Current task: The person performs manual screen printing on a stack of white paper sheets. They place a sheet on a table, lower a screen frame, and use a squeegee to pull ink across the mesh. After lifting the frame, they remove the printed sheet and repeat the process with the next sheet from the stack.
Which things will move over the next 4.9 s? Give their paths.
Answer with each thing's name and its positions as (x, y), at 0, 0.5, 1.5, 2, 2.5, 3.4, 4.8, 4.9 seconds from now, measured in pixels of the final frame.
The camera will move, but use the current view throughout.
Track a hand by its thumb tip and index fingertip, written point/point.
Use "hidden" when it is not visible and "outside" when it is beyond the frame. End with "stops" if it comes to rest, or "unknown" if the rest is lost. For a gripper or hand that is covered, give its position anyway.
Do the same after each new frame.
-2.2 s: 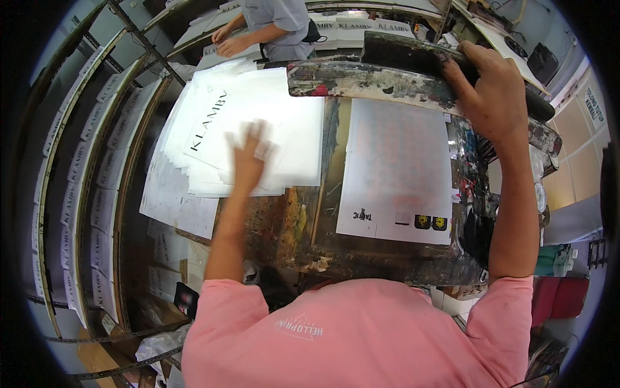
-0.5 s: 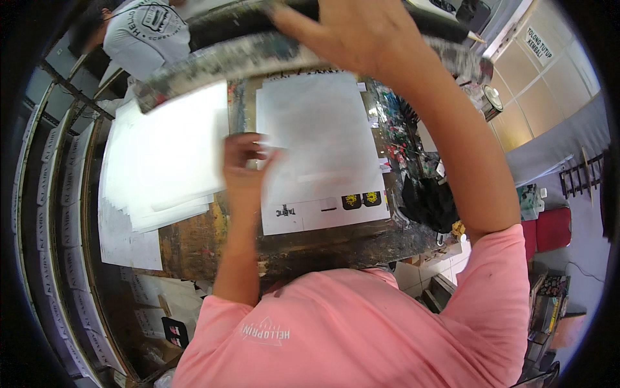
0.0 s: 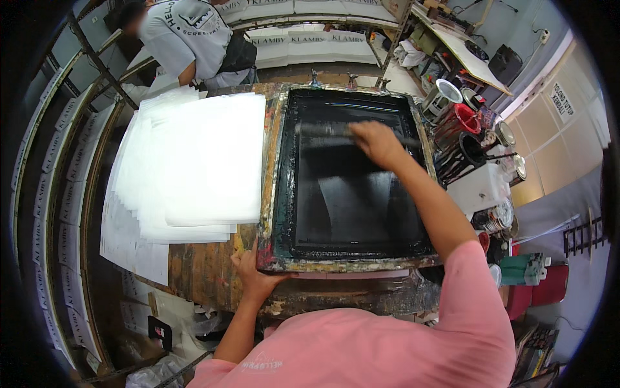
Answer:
wooden screen printing frame: (351, 177) (349, 177) (351, 169) (361, 161) (354, 78) (382, 121) (383, 129) (385, 130)
black squeegee: (360, 134) (353, 123) (364, 242) (393, 204) (405, 49) (421, 115) (419, 105) (420, 105)
white paper sheet: (360, 201) (360, 201) (360, 201) (360, 201) (348, 181) (208, 166) hidden hidden
white paper sheet: (215, 160) (215, 160) (215, 160) (215, 160) (215, 160) hidden (212, 176) (212, 176)
left hand: (294, 276)/(260, 242) (296, 282)/(259, 240) (296, 265)/(260, 232) (250, 220)/(216, 183) (303, 115)/(300, 108) (150, 160)/(143, 165) (235, 196)/(231, 184) (232, 192)/(229, 181)
right hand: (357, 141)/(351, 129) (343, 129)/(343, 118) (350, 253)/(356, 236) (364, 220)/(388, 199) (391, 53)/(419, 51) (381, 114)/(408, 97) (378, 102)/(405, 94) (378, 94)/(405, 85)

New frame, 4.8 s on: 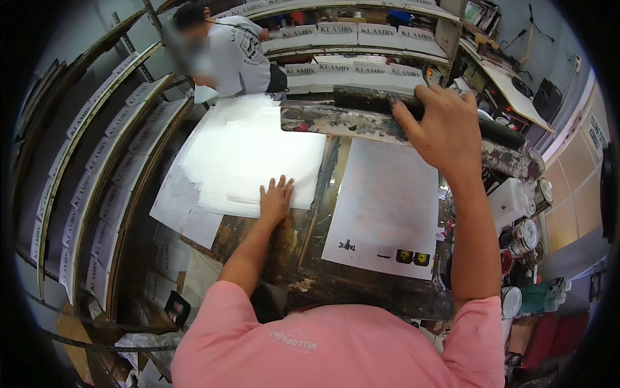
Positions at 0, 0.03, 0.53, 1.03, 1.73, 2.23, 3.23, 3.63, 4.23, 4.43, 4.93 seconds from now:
wooden screen printing frame: (407, 126) (408, 126) (404, 114) (402, 147) (399, 176) (394, 193) (404, 168) (401, 102) (386, 86) (386, 98) (398, 105)
black squeegee: (431, 110) (431, 109) hidden hidden (408, 218) (396, 216) (416, 211) (426, 78) (415, 64) (426, 75) (432, 87)
white paper sheet: (276, 167) (277, 167) (370, 184) (396, 191) hidden hidden hidden (392, 184) (357, 174) (305, 177) (252, 141)
white paper sheet: hidden hidden (277, 155) (277, 155) (277, 155) (277, 155) (277, 155) (277, 155) (285, 156) (288, 156) (295, 157)
left hand: (292, 189)/(290, 180) (291, 184)/(289, 177) (383, 259)/(383, 216) (406, 276)/(413, 231) (323, 231)/(305, 195) (320, 269)/(302, 237) (319, 213)/(294, 182) (348, 137)/(343, 133) (292, 142)/(289, 146) (238, 157)/(238, 160) (315, 189)/(314, 173)
right hand: (402, 105)/(424, 104) (401, 100)/(423, 97) (402, 72)/(438, 107) unknown

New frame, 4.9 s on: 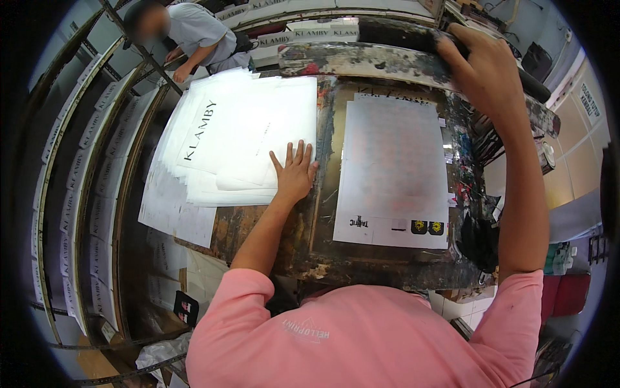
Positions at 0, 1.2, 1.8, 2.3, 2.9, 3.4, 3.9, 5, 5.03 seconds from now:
wooden screen printing frame: (417, 66) (451, 78) (408, 137) (393, 153) (394, 161) (400, 160) (415, 122) (412, 77) (410, 77)
black squeegee: (455, 48) hidden (433, 178) (398, 91) (403, 143) (410, 209) (443, 144) (445, 50) (444, 49)
white paper sheet: (286, 131) (399, 161) hidden hidden hidden hidden (401, 195) (286, 156) (279, 159)
left hand: (312, 163)/(308, 146) (428, 250)/(426, 205) (338, 208)/(309, 169) (340, 249)/(307, 206) (335, 246)/(308, 216) (333, 233)/(309, 206) (290, 159)/(271, 136) (245, 127)/(240, 126) (236, 133)/(231, 133)
right hand: (440, 44)/(452, 39) (456, 49)/(478, 79) (426, 179)/(422, 159) (389, 96)/(386, 86) (387, 149)/(391, 137) (391, 219)/(398, 203) (418, 148)/(436, 134) (429, 44)/(449, 49) (429, 46)/(449, 51)

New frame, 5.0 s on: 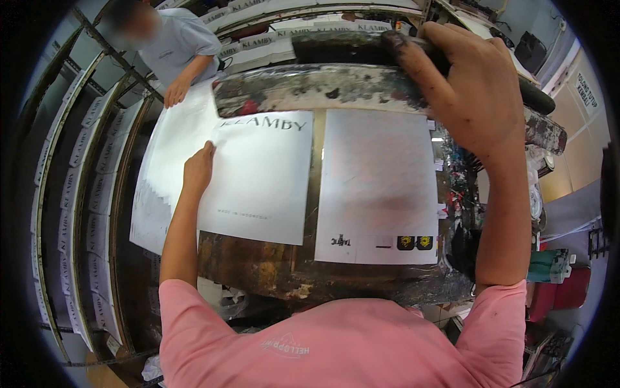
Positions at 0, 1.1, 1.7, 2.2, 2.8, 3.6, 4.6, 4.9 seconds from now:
wooden screen printing frame: (383, 92) (390, 91) (393, 146) (385, 166) (383, 164) (404, 108) (413, 66) (383, 98)
black squeegee: (426, 53) hidden (422, 154) (393, 222) (391, 119) (438, 76) (444, 35) (435, 65)
white paper sheet: (257, 177) (173, 127) (173, 127) hidden hidden hidden hidden hidden
white paper sheet: hidden (383, 174) (389, 225) (389, 225) (389, 225) (389, 225) (376, 166) (299, 175)
left hand: (213, 150)/(209, 149) (408, 262)/(414, 203) (300, 202)/(261, 155) (320, 262)/(290, 227) (319, 263)/(289, 228) (293, 123)/(293, 119) (310, 103)/(308, 103) (212, 166)/(213, 167)
right hand: (405, 51)/(433, 54) (422, 42)/(451, 72) (392, 157)/(412, 130) (378, 234)/(378, 210) (370, 128)/(378, 121) (413, 75)/(429, 66) (399, 27)/(428, 34) (415, 66)/(433, 53)

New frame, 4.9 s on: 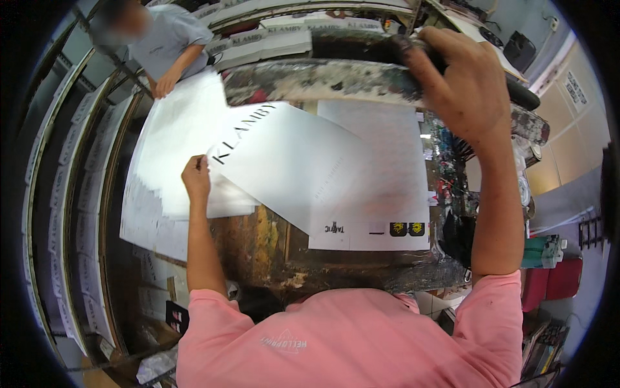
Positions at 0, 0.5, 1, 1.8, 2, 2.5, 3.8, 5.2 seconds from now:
wooden screen printing frame: (378, 82) (385, 65) (390, 77) (393, 128) (379, 148) (373, 153) (387, 152) (389, 81)
black squeegee: (426, 53) (434, 37) (432, 71) (425, 119) (397, 177) (376, 92) (404, 200) (427, 51)
white paper sheet: (291, 165) (192, 159) (192, 159) hidden hidden hidden hidden hidden
white paper sheet: (244, 142) (255, 143) (364, 164) (388, 198) hidden hidden hidden (263, 168)
left hand: (204, 158)/(204, 159) (296, 210)/(287, 165) (411, 251)/(409, 195) (287, 170)/(253, 135) (313, 237)/(282, 201) (318, 256)/(283, 217) (309, 214)/(270, 184) (187, 172)/(184, 175)
right hand: (409, 53)/(425, 43) (405, 33)/(427, 40) (426, 46)/(450, 71) (405, 119)/(413, 101) (392, 179)/(383, 160) (367, 96)/(360, 86) (376, 211)/(391, 192) (404, 43)/(423, 39)

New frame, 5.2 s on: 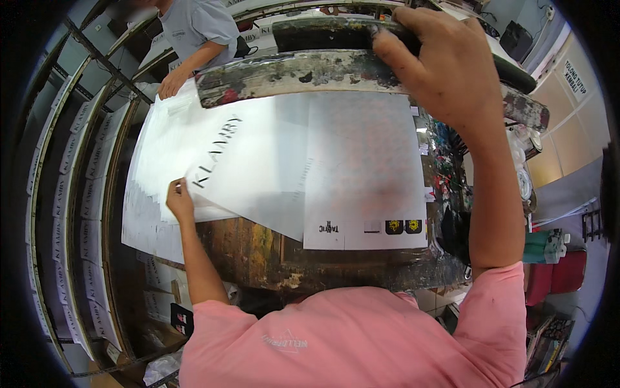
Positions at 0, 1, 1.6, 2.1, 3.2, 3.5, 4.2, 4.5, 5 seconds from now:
wooden screen printing frame: (368, 76) hidden (375, 146) (368, 158) (387, 119) (369, 42) (347, 55) (352, 64) (380, 78)
black squeegee: (407, 41) hidden (389, 206) (375, 156) (415, 89) (405, 11) (390, 12) (406, 32) (419, 49)
white paper sheet: (257, 170) (190, 124) (190, 124) hidden hidden hidden hidden hidden hidden
white paper sheet: hidden (368, 159) hidden hidden (374, 184) (368, 157) (288, 160) (211, 175) (225, 179)
white paper sheet: hidden (232, 137) (232, 137) (232, 137) (232, 137) (232, 137) (232, 137) (232, 137) (312, 153)
left hand: (183, 176)/(180, 179) (409, 255)/(405, 205) (305, 235)/(274, 200) (308, 255)/(277, 226) (260, 148)/(213, 130) (315, 98)/(308, 93) (200, 155)/(202, 159) (170, 169)/(156, 169) (351, 236)/(347, 181)

